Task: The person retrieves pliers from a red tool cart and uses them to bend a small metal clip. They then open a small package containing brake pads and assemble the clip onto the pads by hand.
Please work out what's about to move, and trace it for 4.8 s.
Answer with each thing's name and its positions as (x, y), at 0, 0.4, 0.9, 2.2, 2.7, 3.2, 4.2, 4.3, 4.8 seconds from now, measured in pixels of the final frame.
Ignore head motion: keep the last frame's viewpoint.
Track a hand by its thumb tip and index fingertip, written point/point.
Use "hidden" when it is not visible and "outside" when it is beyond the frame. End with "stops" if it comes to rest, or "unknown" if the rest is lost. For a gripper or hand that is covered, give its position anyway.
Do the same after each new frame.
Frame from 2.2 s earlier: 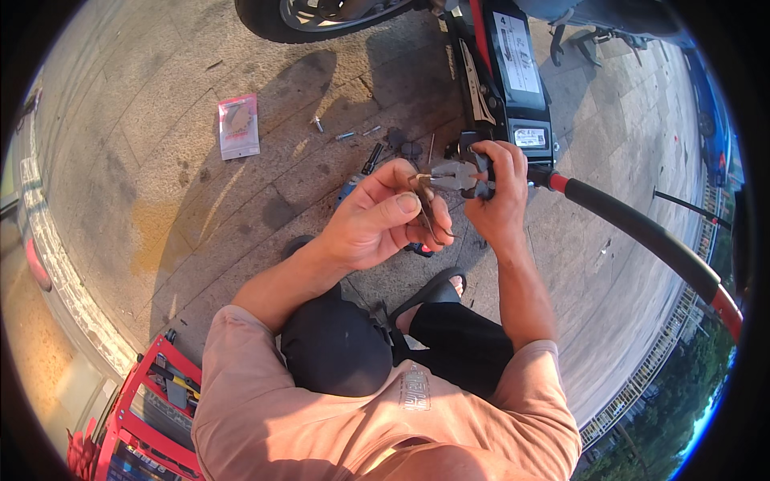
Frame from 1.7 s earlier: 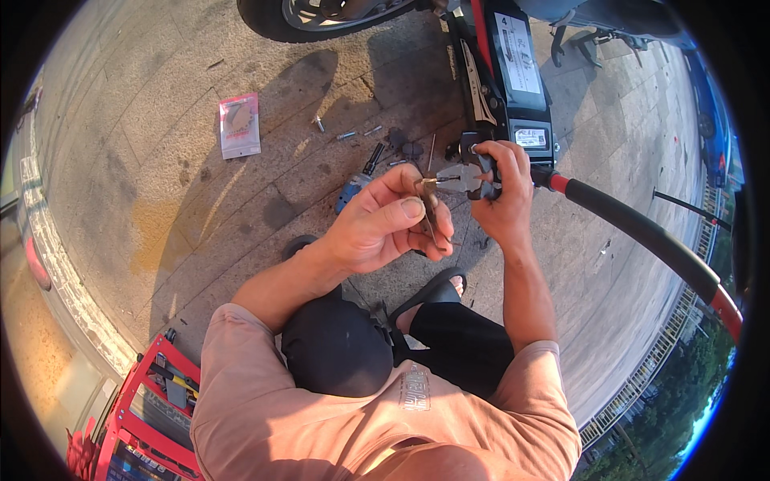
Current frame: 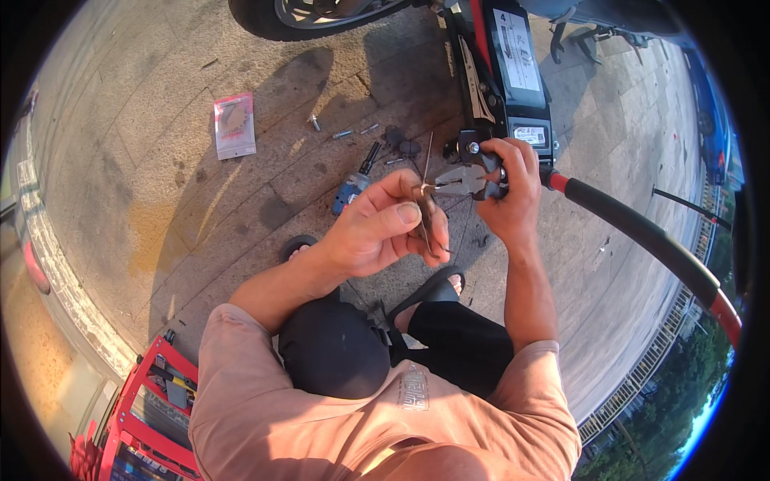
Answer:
combination pliers with dark handles: (474, 180) (466, 178) (472, 185) (474, 185) (475, 189) (479, 194) (299, 182) (293, 179) (296, 168)
small metal spring clip: (426, 214) (418, 205) (421, 211) (424, 213) (426, 212) (429, 221) (281, 196) (283, 194) (300, 148)
left hand: (407, 206)/(418, 201) (400, 205)/(409, 190) (403, 211)/(411, 203) (404, 214)/(413, 199) (411, 212)/(416, 206) (410, 221)/(416, 212) (269, 196)/(270, 186) (273, 190)/(275, 182) (306, 155)/(302, 148)
right hand: (497, 181)/(488, 145) (486, 183)/(478, 138) (490, 187)/(486, 144) (495, 179)/(489, 134) (490, 186)/(487, 142) (497, 189)/(491, 148) (306, 198)/(306, 174) (301, 202)/(299, 179) (390, 147)/(392, 142)

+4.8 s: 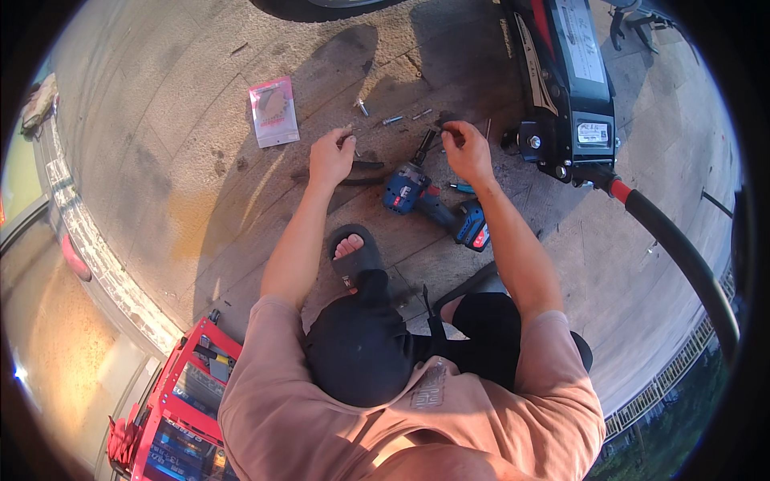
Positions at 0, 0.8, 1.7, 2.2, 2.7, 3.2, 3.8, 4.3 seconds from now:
red and white brake pad pouch: (274, 112) (314, 116) (395, 149) (395, 137) (391, 136) (394, 137) (392, 139) (397, 148)
left hand: (354, 140)/(349, 132) (309, 122)/(304, 114) (376, 144)/(376, 141) (387, 139)/(388, 138) (384, 143)/(384, 140) (389, 144)/(389, 141) (393, 147)/(399, 150) (395, 157)/(401, 165)
right hand: (444, 134)/(446, 127) (388, 150)/(393, 126) (452, 133)/(458, 118) (394, 153)/(394, 144) (395, 155)/(391, 147) (396, 152)/(400, 146) (400, 153)/(400, 143) (406, 168)/(405, 168)

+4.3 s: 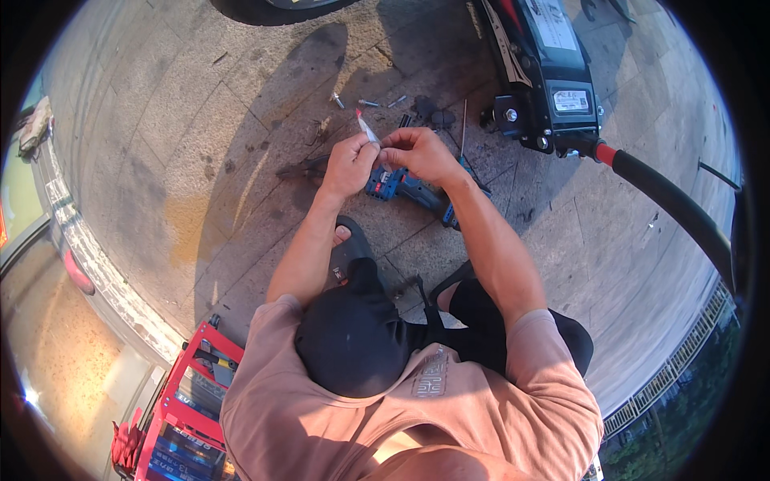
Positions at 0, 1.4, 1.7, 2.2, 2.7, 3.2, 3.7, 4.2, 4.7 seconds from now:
red and white brake pad pouch: (368, 131) (376, 138) (358, 132) (355, 133) (244, 127) (231, 129) stops
new copper-backed brake pad: hidden hidden hidden hidden (416, 118) (363, 124) (347, 131) (359, 134) (371, 129)
new copper-backed brake pad: hidden hidden hidden hidden (417, 120) (364, 127) (348, 134) (359, 137) hidden
worn dark brake pad: (423, 106) (423, 106) (423, 106) (423, 106) (423, 106) (423, 106) (439, 123) (421, 135) (385, 131)
left hand: (372, 145)/(379, 152) (328, 138)/(339, 135) (309, 129)/(326, 119) (327, 134)/(333, 126) (233, 155)/(247, 144) (346, 113)/(361, 108) (357, 134)/(356, 123) (356, 124)/(353, 119) (362, 120)/(377, 113)
right hand: (382, 153)/(382, 154) (398, 151)/(391, 142) (393, 127)/(395, 113) (398, 102)/(378, 97) (419, 97)/(420, 94) (359, 122)/(365, 114) (446, 134)/(446, 114) (408, 132)/(408, 118) (389, 131)/(391, 114)

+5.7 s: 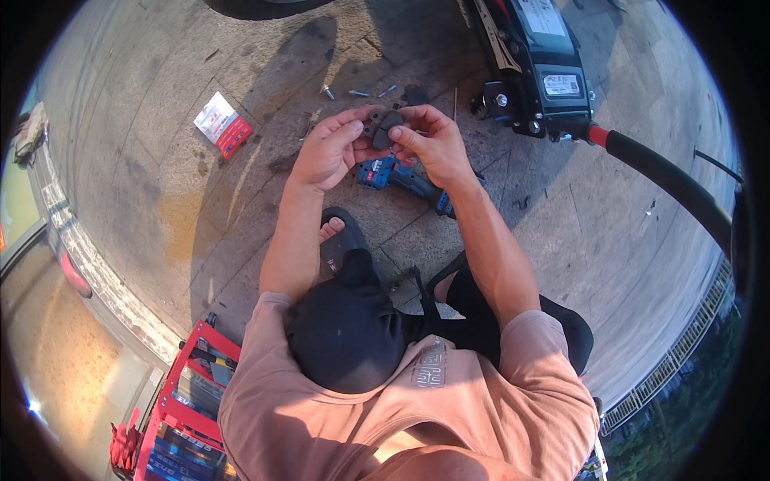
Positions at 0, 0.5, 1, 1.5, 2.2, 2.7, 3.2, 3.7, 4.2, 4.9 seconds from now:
small metal spring clip: (310, 117) (310, 117) (310, 117) (310, 117) (314, 118) (316, 120) (351, 135) (372, 137) stops
new copper-backed brake pad: (371, 126) (373, 126) (375, 124) (363, 122) (380, 138) (439, 115) (406, 115) (393, 129) (392, 134) (391, 136)
new copper-backed brake pad: hidden hidden hidden (363, 114) (343, 123) (344, 116) stops
worn dark brake pad: (386, 130) (385, 129) (389, 124) (427, 81) stops
left hand: (358, 123)/(380, 109) (354, 123)/(376, 109) (358, 121)/(374, 110) (346, 122)/(355, 112) (335, 129)/(338, 125) (328, 127)/(313, 120) (355, 149)/(348, 134) (370, 143)/(360, 123) (373, 150)/(368, 132) (378, 152)/(373, 127)
right hand: (391, 131)/(395, 116) (389, 132)/(395, 117) (392, 124)/(395, 116) (439, 90)/(443, 88) (382, 150)/(379, 137) (438, 116)/(435, 115) (406, 117)/(401, 105) (396, 135)/(387, 119) (400, 134)/(392, 121) (400, 134)/(394, 124)

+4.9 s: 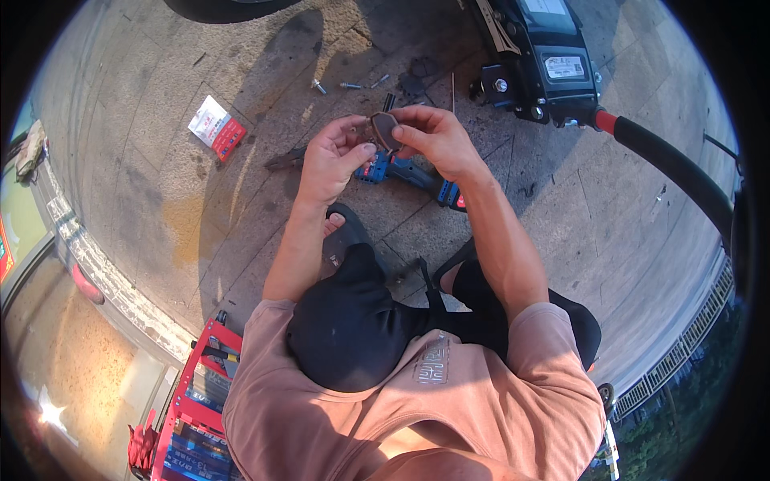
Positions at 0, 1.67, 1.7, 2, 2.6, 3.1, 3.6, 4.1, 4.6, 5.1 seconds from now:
small metal spring clip: (366, 137) (331, 139) (332, 138) (342, 140) (347, 140) stops
new copper-backed brake pad: (384, 130) (345, 134) (344, 133) (355, 136) (360, 136) (359, 137) (359, 138) (358, 141) (352, 137) (353, 145)
left hand: (371, 147)/(365, 121) (330, 153)/(328, 132) (333, 152)/(331, 131) (341, 154)/(338, 132) (344, 154)/(343, 130) (344, 153)/(342, 130) (338, 152)/(339, 128) (338, 154)/(339, 129) (335, 149)/(332, 126) (339, 151)/(340, 133)
right hand: (392, 128)/(387, 117) (348, 112)/(339, 113) (352, 113)/(342, 114) (354, 137)/(348, 132) (361, 142)/(359, 137) (355, 139)/(356, 135) (354, 139)/(356, 135) (353, 134)/(353, 135) (360, 144)/(355, 139) (359, 144)/(358, 132)

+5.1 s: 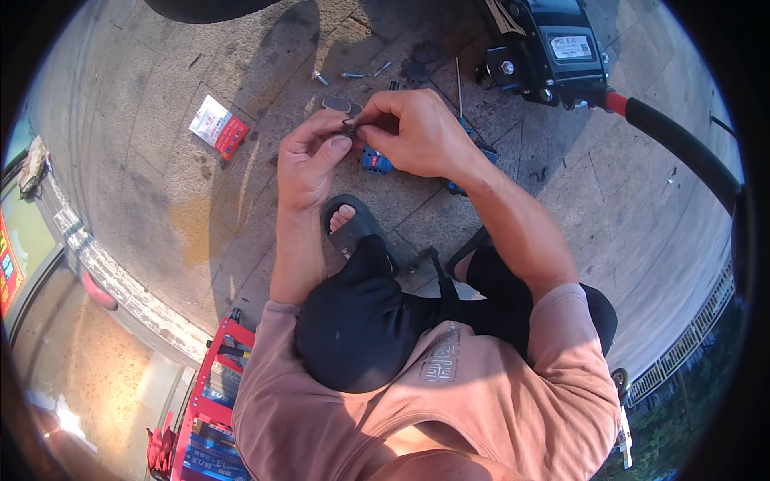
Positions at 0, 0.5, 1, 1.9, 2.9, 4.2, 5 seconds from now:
small metal spring clip: (350, 126) (350, 127) (351, 125) (308, 142) (333, 134) (336, 134) (343, 130)
new copper-backed brake pad: (357, 136) (358, 137) (356, 134) (308, 149) (336, 143) (342, 147) (350, 138)
new copper-backed brake pad: (337, 105) (337, 105) (337, 105) (336, 107) (346, 120) (352, 128) (359, 125)
left hand: (344, 144)/(344, 125) (339, 146)/(339, 125) (345, 145)/(342, 124) (294, 147)/(295, 137) (318, 140)/(317, 127) (325, 144)/(318, 135) (334, 140)/(343, 131)
right hand: (364, 135)/(362, 123) (372, 132)/(366, 122) (371, 129)/(365, 117) (340, 112)/(348, 99) (356, 119)/(356, 117) (362, 134)/(365, 133) (370, 129)/(369, 125)

